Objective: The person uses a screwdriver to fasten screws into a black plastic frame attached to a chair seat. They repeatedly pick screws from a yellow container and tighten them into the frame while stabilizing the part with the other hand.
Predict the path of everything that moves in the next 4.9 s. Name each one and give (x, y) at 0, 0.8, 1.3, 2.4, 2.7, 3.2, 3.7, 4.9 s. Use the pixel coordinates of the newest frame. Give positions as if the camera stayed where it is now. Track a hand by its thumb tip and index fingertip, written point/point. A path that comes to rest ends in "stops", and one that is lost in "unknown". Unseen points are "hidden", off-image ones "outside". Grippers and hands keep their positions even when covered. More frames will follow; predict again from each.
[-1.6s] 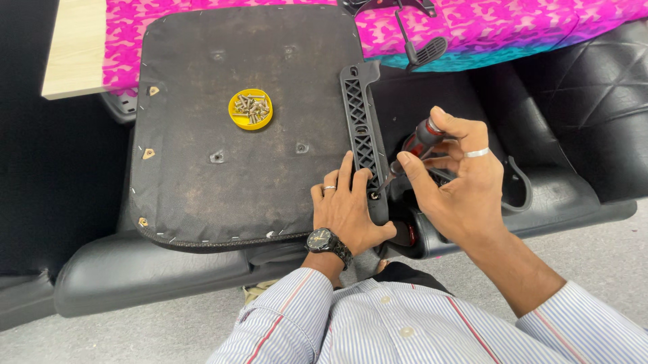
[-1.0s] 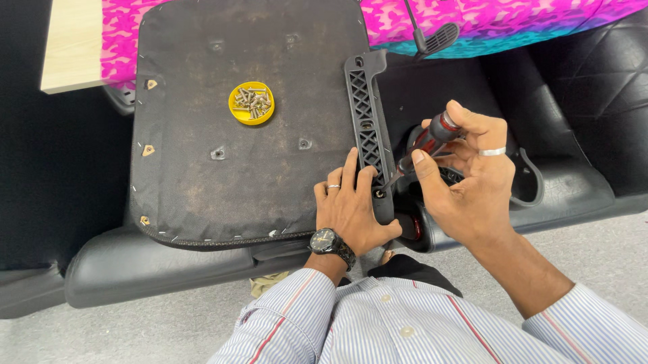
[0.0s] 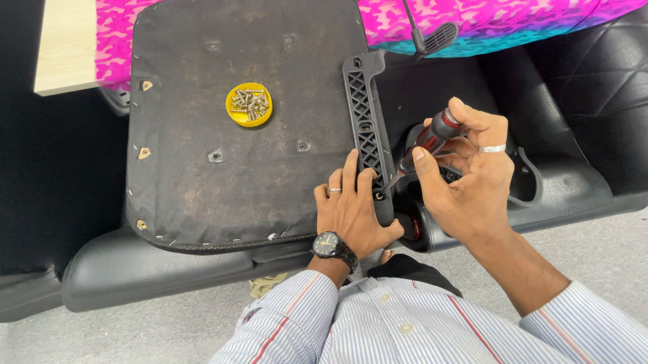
red and black screwdriver: (430, 139) (424, 143) (419, 150) (419, 167) (420, 174) (432, 160) (435, 160) (442, 159)
left hand: (393, 227)/(369, 175) (393, 227)/(368, 173) (393, 224)/(369, 172) (395, 226)/(374, 172) (396, 226)/(373, 172) (402, 227)/(380, 177) (398, 213)/(379, 177) (392, 206)/(381, 177)
right hand: (420, 151)/(455, 105) (409, 152)/(447, 110) (403, 163)/(429, 124) (405, 181)/(435, 149) (405, 185)/(438, 158) (419, 172)/(449, 140) (423, 171)/(456, 134) (430, 167)/(466, 133)

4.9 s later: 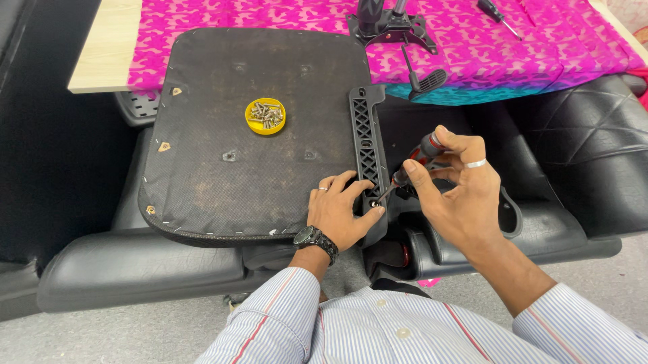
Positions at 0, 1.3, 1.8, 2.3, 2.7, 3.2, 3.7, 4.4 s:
red and black screwdriver: (419, 157) (416, 151) (418, 153) (419, 155) (419, 154) (408, 153) (404, 162) (410, 164)
left hand: (378, 212)/(369, 187) (380, 221)/(368, 188) (382, 238)/(369, 186) (342, 221)/(371, 183) (340, 227)/(366, 185) (341, 229)/(366, 187) (346, 231)/(366, 188) (346, 228)/(365, 184)
right hand: (410, 164)/(438, 135) (405, 160)/(430, 128) (409, 160)/(436, 128) (407, 160)/(436, 135) (411, 163)/(440, 130) (399, 163)/(425, 130) (392, 174)/(417, 144) (394, 169)/(423, 146)

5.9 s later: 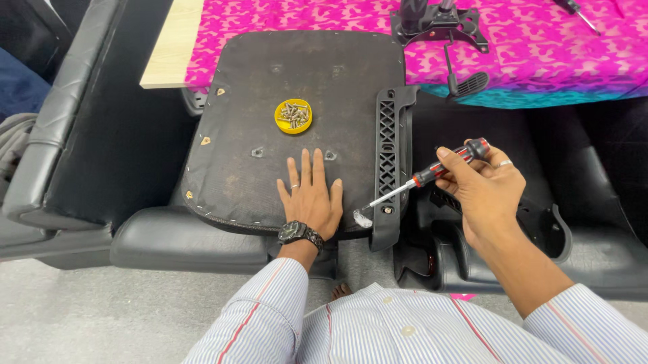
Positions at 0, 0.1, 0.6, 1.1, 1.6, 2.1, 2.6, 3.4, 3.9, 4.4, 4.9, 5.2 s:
red and black screwdriver: (435, 172) (432, 173) (427, 172) (404, 177) (397, 183) (399, 180) (404, 178) (406, 182) (410, 183) (426, 161) (456, 172) (461, 170)
silver screw: hidden hidden hidden hidden hidden hidden hidden (279, 75) (296, 77) (330, 145) (354, 153) (360, 151)
left hand: (337, 185)/(315, 153) (336, 180)/(315, 147) (339, 171)/(327, 158) (303, 125)/(297, 120) (311, 125)/(311, 119) (297, 125)/(299, 120) (295, 120)/(290, 119) (279, 78)/(273, 70) (295, 80)/(290, 74) (326, 152)/(323, 131) (354, 158)/(354, 151) (362, 154)/(360, 146)
right hand: (445, 151)/(463, 143) (440, 153)/(457, 145) (432, 155)/(449, 145) (409, 157)/(421, 153) (404, 164)/(420, 162) (405, 160)/(421, 161) (411, 158)/(427, 159) (413, 162)/(431, 164) (416, 165)/(436, 167) (451, 149)/(466, 151) (479, 159)/(492, 167) (483, 154)/(495, 161)

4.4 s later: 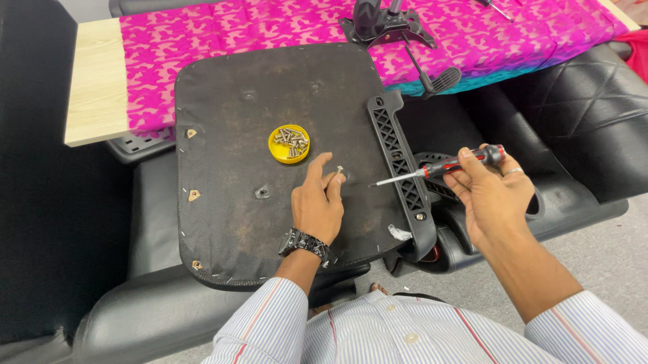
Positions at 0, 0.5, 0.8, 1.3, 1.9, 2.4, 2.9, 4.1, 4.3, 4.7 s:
red and black screwdriver: (441, 168) (467, 172) (467, 167) (460, 155) (447, 155) (446, 153) (449, 154) (450, 143) (452, 104) (409, 58)
silver screw: (339, 170) (361, 171) (365, 167) (363, 149) (364, 113) stops
left hand: (337, 179)/(327, 157) (362, 177)/(358, 169) (369, 170)/(363, 162) (364, 148)/(353, 142) (362, 112)/(360, 105) (365, 120)/(362, 113) (360, 118)/(361, 113) stops
right hand: (467, 153)/(477, 152) (488, 156)/(499, 161) (486, 150)/(496, 153) (474, 137)/(482, 139) (460, 135)/(466, 138) (457, 133)/(463, 136) (461, 135)/(467, 137) (464, 124)/(469, 125) (463, 90)/(474, 78) (406, 54)/(423, 25)

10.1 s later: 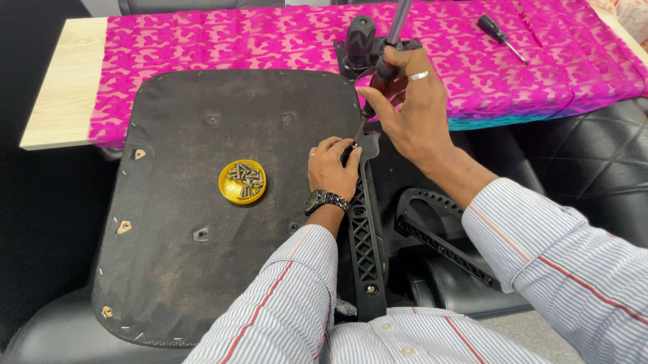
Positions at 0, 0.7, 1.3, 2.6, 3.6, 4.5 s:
right hand: (367, 90)/(390, 58) (364, 91)/(389, 56) (366, 86)/(389, 54) (367, 85)/(387, 47) (377, 82)/(391, 48) (368, 90)/(394, 63)

